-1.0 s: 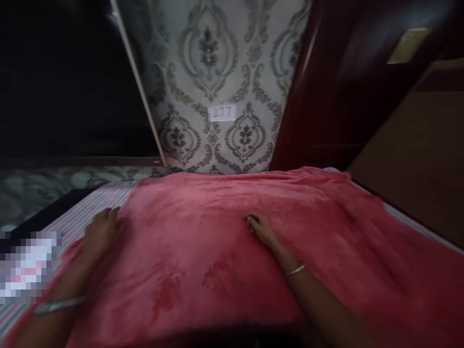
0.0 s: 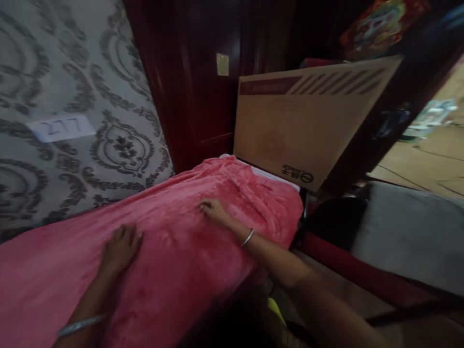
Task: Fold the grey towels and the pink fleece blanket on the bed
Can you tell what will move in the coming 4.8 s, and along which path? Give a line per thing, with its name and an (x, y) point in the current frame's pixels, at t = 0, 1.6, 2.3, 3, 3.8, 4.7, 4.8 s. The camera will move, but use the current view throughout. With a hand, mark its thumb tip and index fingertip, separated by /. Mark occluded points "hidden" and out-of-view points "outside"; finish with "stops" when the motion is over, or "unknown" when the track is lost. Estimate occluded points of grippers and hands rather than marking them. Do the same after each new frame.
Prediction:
pink fleece blanket: (160, 246) hidden (182, 234) (181, 237) (172, 241) (180, 240) (180, 240)
left hand: (136, 234)/(132, 228) (142, 235)/(137, 231) (141, 243)/(137, 236) (166, 240)/(165, 240) (165, 242)/(166, 249) (184, 251)/(188, 253) (186, 252)/(189, 255)

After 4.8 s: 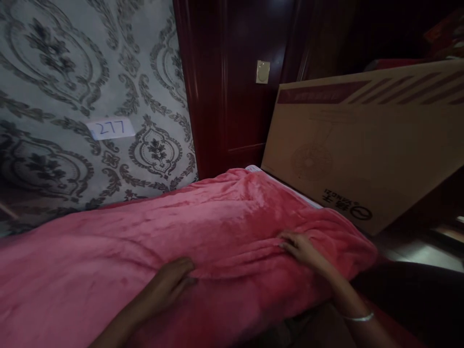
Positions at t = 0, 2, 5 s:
pink fleece blanket: (188, 256) (203, 227) (184, 285)
left hand: (193, 275)/(195, 278) (154, 179)/(152, 182) outside
right hand: (278, 242)/(277, 247) (247, 159)/(249, 155) unknown

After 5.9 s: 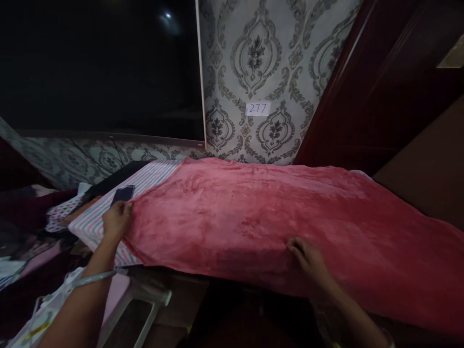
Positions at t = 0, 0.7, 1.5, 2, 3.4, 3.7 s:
pink fleece blanket: (279, 222) (273, 218) (267, 208) (259, 201) (260, 212) (266, 215)
left hand: (131, 203)/(130, 209) (147, 205)/(142, 213) (170, 178)/(165, 179) (184, 161)/(183, 162) (165, 179)/(159, 181) (157, 192)/(153, 190)
right hand: (291, 245)/(289, 252) (283, 251)/(285, 260) (290, 223)/(284, 223) (288, 221)/(284, 225) (290, 220)/(284, 221) (283, 239)/(278, 233)

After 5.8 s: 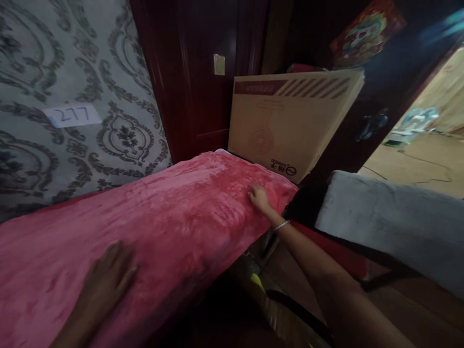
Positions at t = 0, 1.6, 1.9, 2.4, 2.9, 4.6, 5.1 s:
pink fleece blanket: (156, 237) (169, 208) (170, 205) (177, 204) (167, 221) (174, 240) (166, 245)
right hand: (250, 193)/(247, 186) (275, 174)/(277, 173) (261, 169)/(262, 166) (254, 166)/(252, 166) (240, 174)/(241, 170) (211, 253)/(200, 238) (198, 253)/(185, 239)

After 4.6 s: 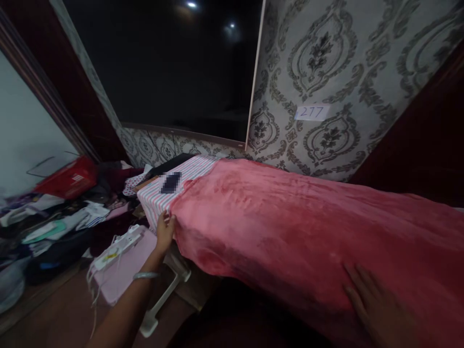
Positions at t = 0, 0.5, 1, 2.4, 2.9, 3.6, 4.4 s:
pink fleece blanket: (315, 237) (304, 232) (302, 228) (301, 221) stops
left hand: (175, 214)/(171, 210) (168, 210)/(170, 219) (165, 208)/(169, 210) (211, 177)/(209, 176) (233, 179)/(230, 172) (231, 175)/(223, 170) (234, 165)/(233, 161)
right hand: (348, 293)/(342, 265) (330, 272)/(324, 248) unknown

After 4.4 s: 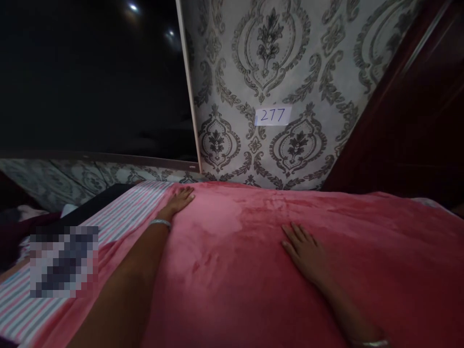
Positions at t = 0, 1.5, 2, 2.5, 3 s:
left hand: (193, 196)/(192, 188) (262, 212)/(259, 201) (244, 197)/(238, 188) (257, 211)/(251, 200) (256, 210)/(251, 199)
right hand: (284, 241)/(283, 227) (283, 238)/(283, 224) (284, 237)/(283, 223) (284, 237)/(284, 221) (273, 216)/(271, 203)

